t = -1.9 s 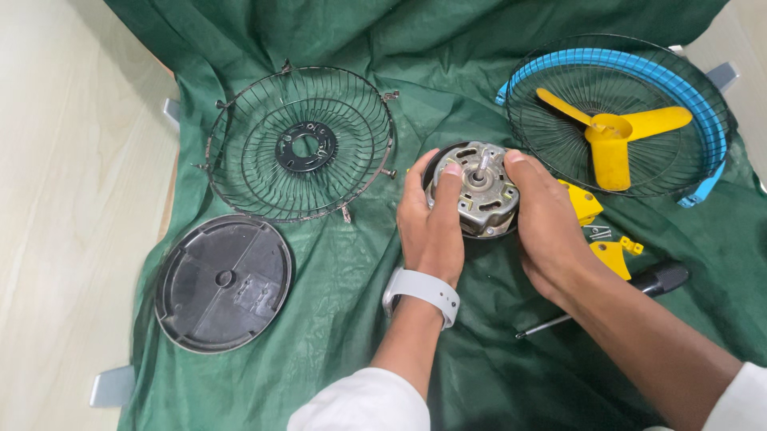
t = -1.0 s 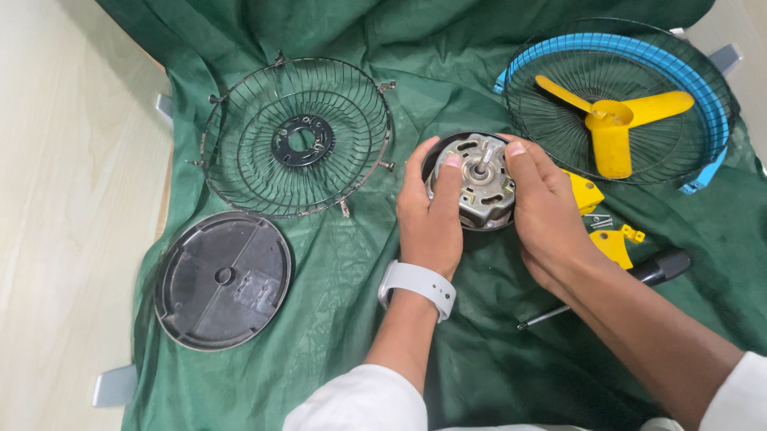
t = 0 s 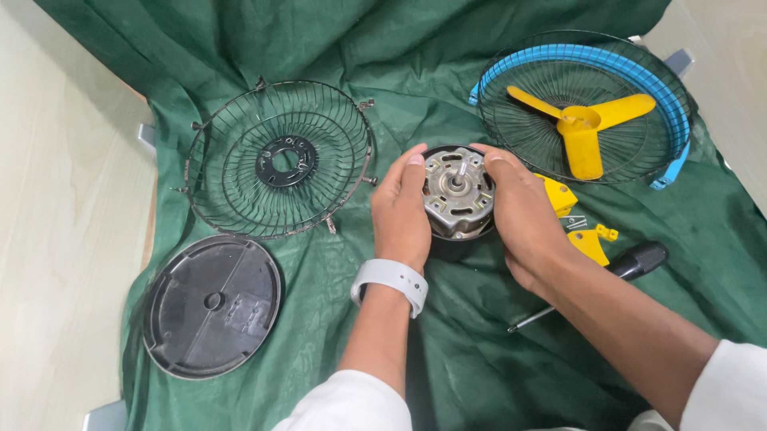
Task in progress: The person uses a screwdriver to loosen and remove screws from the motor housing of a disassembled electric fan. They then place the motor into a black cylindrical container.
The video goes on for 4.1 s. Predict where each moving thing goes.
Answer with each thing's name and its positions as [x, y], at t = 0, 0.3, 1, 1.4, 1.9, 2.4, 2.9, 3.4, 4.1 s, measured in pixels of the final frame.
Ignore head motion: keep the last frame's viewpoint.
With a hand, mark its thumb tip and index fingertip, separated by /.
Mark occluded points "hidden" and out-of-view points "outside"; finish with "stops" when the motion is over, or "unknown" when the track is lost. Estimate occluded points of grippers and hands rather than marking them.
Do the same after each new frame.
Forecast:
silver metal fan motor: [457, 192] [459, 195] [460, 201] [463, 204] [466, 206] [465, 204] [464, 194] [465, 201] [466, 203]
black cylindrical motor container: [457, 204] [459, 211] [460, 211] [460, 216] [463, 219] [464, 218] [463, 206] [464, 212] [465, 213]
left hand: [416, 160]/[429, 148] [421, 154]/[420, 170] [413, 161]/[427, 169] [428, 162]/[436, 166] [432, 165]/[439, 166] [436, 162]/[444, 164] [426, 185]/[423, 165] [429, 191]/[427, 169] [426, 191]/[430, 168]
right hand: [493, 161]/[465, 155] [499, 166]/[469, 161] [497, 171]/[464, 160] [488, 163]/[462, 161] [490, 163]/[460, 165] [494, 163]/[463, 165] [493, 177]/[468, 169] [491, 185]/[473, 172] [490, 190]/[475, 172]

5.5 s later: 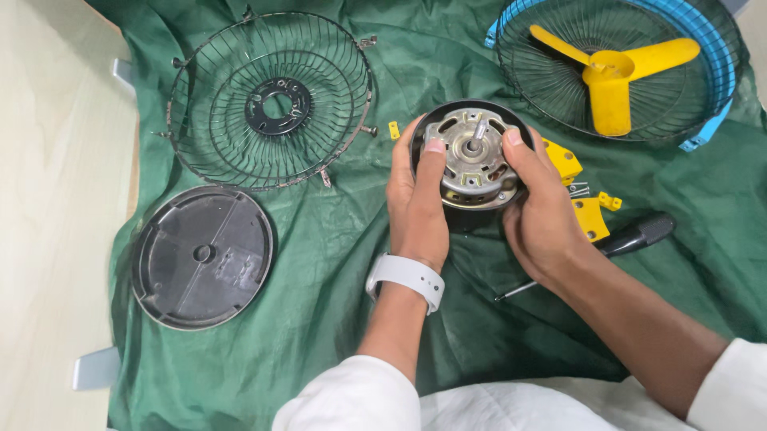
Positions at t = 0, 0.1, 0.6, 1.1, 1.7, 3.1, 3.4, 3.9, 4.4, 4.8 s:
left hand: [435, 142]/[434, 116] [429, 134]/[434, 116] [427, 112]/[437, 114] [431, 115]/[438, 113] [430, 113]/[443, 115] [439, 146]/[433, 119] [439, 139]/[436, 117] [420, 139]/[434, 114] [422, 136]/[434, 112] [439, 134]/[441, 113]
right hand: [513, 132]/[483, 119] [519, 122]/[482, 122] [512, 116]/[480, 119] [510, 116]/[484, 116] [514, 118]/[483, 114] [508, 141]/[487, 118] [519, 134]/[490, 116] [525, 126]/[496, 126] [531, 122]/[495, 118] [514, 136]/[497, 112]

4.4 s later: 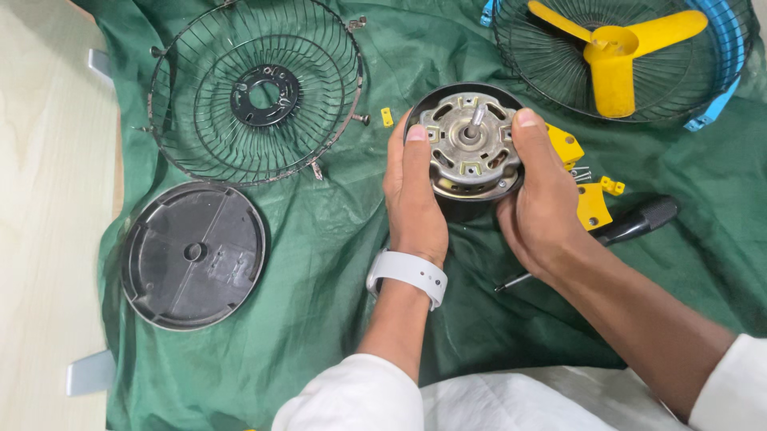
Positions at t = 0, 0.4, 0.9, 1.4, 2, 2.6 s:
left hand: [413, 130]/[427, 104] [431, 128]/[434, 104] [429, 133]/[432, 105] [421, 118]/[433, 104] [422, 122]/[436, 102] [415, 151]/[396, 146]
right hand: [529, 114]/[491, 109] [511, 129]/[493, 103] [507, 134]/[492, 103] [525, 98]/[484, 103] [511, 104]/[483, 99] [528, 93]/[487, 84]

